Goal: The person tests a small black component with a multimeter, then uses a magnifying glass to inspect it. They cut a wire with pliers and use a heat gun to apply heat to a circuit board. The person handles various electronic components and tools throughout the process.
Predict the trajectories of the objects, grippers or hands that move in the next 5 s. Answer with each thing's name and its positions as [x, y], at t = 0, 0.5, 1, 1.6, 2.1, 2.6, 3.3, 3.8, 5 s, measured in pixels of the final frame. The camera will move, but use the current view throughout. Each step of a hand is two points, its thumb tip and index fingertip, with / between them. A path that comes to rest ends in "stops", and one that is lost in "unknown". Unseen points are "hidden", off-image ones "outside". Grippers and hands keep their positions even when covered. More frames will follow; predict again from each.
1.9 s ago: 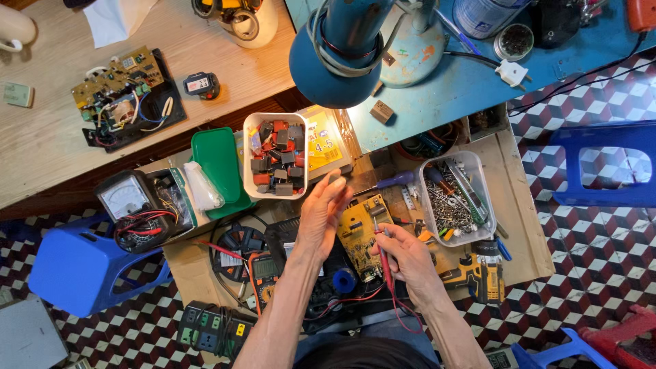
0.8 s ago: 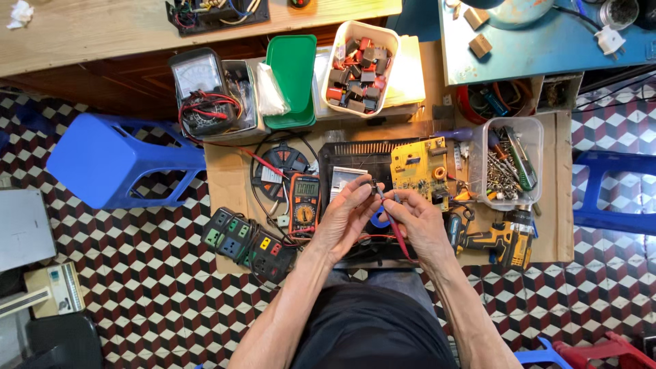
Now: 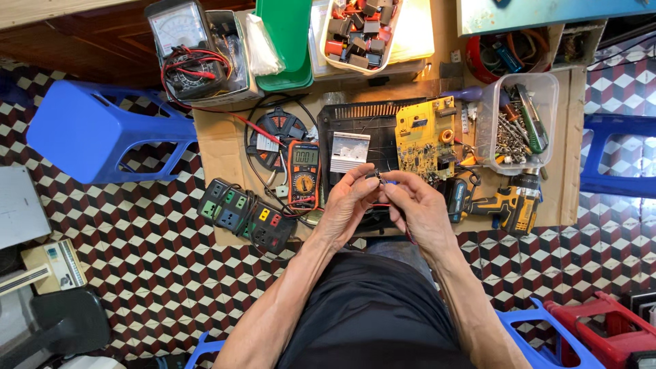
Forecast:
black multimeter probe: hidden [405, 216] [396, 204] stops

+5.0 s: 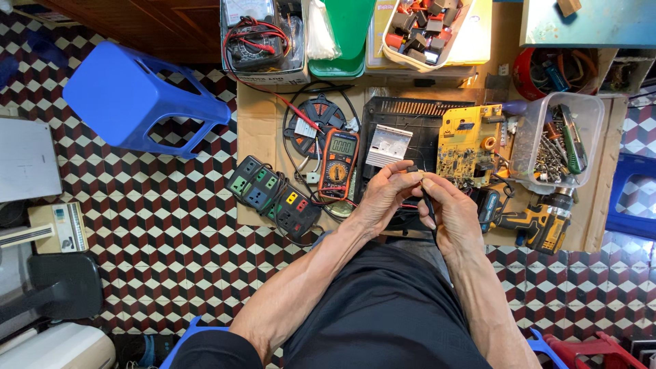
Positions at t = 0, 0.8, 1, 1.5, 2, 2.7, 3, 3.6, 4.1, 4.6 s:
small black box capacitor: [412, 169] [412, 169] [412, 169] [410, 168] [411, 169] [410, 169] [409, 169] [423, 166] [599, 57] [638, 34]
red multimeter probe: hidden hidden hidden hidden hidden hidden hidden [442, 199] [518, 196] [522, 187]
black multimeter probe: [429, 207] [429, 207] [429, 207] [428, 206] [428, 207] [427, 206] [427, 206] [473, 195] [530, 194] hidden
left hand: [412, 175]/[410, 162] [412, 176]/[409, 163] [412, 176]/[409, 162] [410, 176]/[408, 163] [410, 175]/[409, 164] [409, 175]/[408, 163] [409, 176]/[407, 165] [422, 163]/[417, 155] [610, 69]/[617, 39] [574, 47]/[560, 22]
right hand: [429, 182]/[422, 174] [428, 182]/[421, 174] [428, 182]/[420, 175] [427, 182]/[420, 175] [427, 182]/[420, 175] [426, 181]/[420, 174] [425, 182]/[419, 174] [457, 184]/[454, 180] [518, 188]/[506, 196] [523, 185]/[509, 188]

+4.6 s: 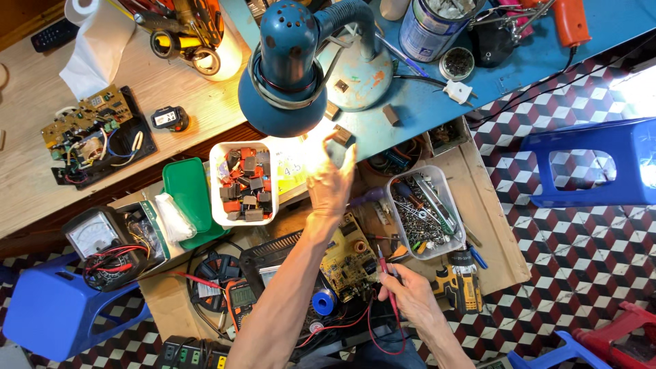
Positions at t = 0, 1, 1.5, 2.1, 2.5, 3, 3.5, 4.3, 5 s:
small black box capacitor: [342, 135] [283, 261] [257, 297] [266, 297] [272, 301] [271, 313] [271, 325] [271, 343] [273, 340]
red multimeter probe: [385, 273] [310, 289] [288, 317] [292, 319] [291, 331] [288, 334] hidden hidden hidden
black multimeter probe: hidden hidden hidden hidden hidden [299, 354] [297, 367] outside outside
left hand: [353, 148]/[331, 133] [272, 271]/[281, 262] [243, 309]/[256, 289] [252, 311]/[263, 288] [268, 320]/[269, 292] [267, 333]/[269, 304] [266, 348]/[269, 314] [267, 362]/[268, 333] [268, 360]/[270, 329]
right hand: [383, 274]/[376, 276] [303, 292]/[301, 272] [282, 325]/[281, 301] [287, 328]/[287, 303] [297, 328]/[292, 304] [288, 338]/[279, 320] [287, 351]/[282, 332] [285, 368]/[277, 348] [287, 363]/[280, 341]

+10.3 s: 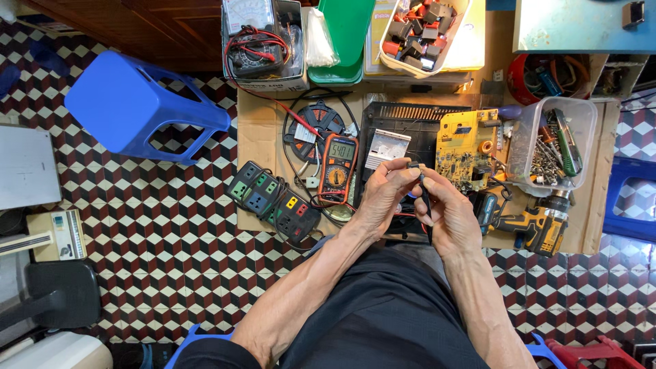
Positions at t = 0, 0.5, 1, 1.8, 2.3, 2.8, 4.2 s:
small black box capacitor: [413, 165] [412, 165] [413, 167] [444, 167] [510, 99] [543, 37] [528, 51]
red multimeter probe: hidden hidden hidden hidden [497, 203] [507, 186] [507, 186]
black multimeter probe: [425, 201] [425, 200] [426, 201] [466, 196] hidden hidden hidden
left hand: [410, 173]/[405, 161] [410, 172]/[405, 161] [411, 173]/[406, 163] [435, 166]/[427, 158] [526, 108]/[500, 94] [559, 46]/[536, 30] [542, 57]/[530, 44]
right hand: [430, 181]/[420, 169] [429, 182]/[420, 169] [431, 182]/[421, 170] [473, 179]/[458, 169] [520, 172]/[523, 165] [570, 39]/[554, 39] [546, 52]/[543, 47]

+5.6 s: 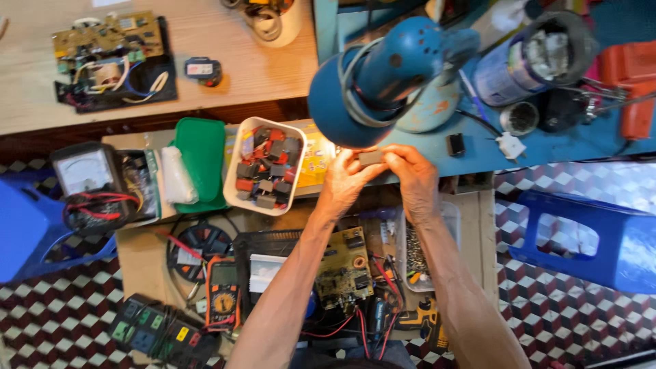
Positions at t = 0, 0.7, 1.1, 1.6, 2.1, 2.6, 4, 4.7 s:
small black box capacitor: [455, 145] [441, 147] [400, 158] [397, 160] [396, 158] [402, 160] [344, 187] [362, 153]
small black box capacitor: [370, 158] [376, 155] [376, 157] [377, 160] [377, 159] [379, 158] [323, 195] [342, 159]
left hand: [382, 167]/[376, 147] [385, 165]/[380, 145] [385, 168]/[381, 148] [386, 170]/[382, 150] [386, 168]/[383, 149] [388, 169]/[384, 149] [337, 199]/[330, 183] [355, 166]/[350, 150]
right hand: [393, 156]/[386, 149] [437, 152]/[445, 141] [412, 151]/[405, 151] [412, 148]/[400, 149] [403, 163]/[402, 143] [412, 161]/[412, 146] [385, 126]/[392, 117] [395, 153]/[389, 134]

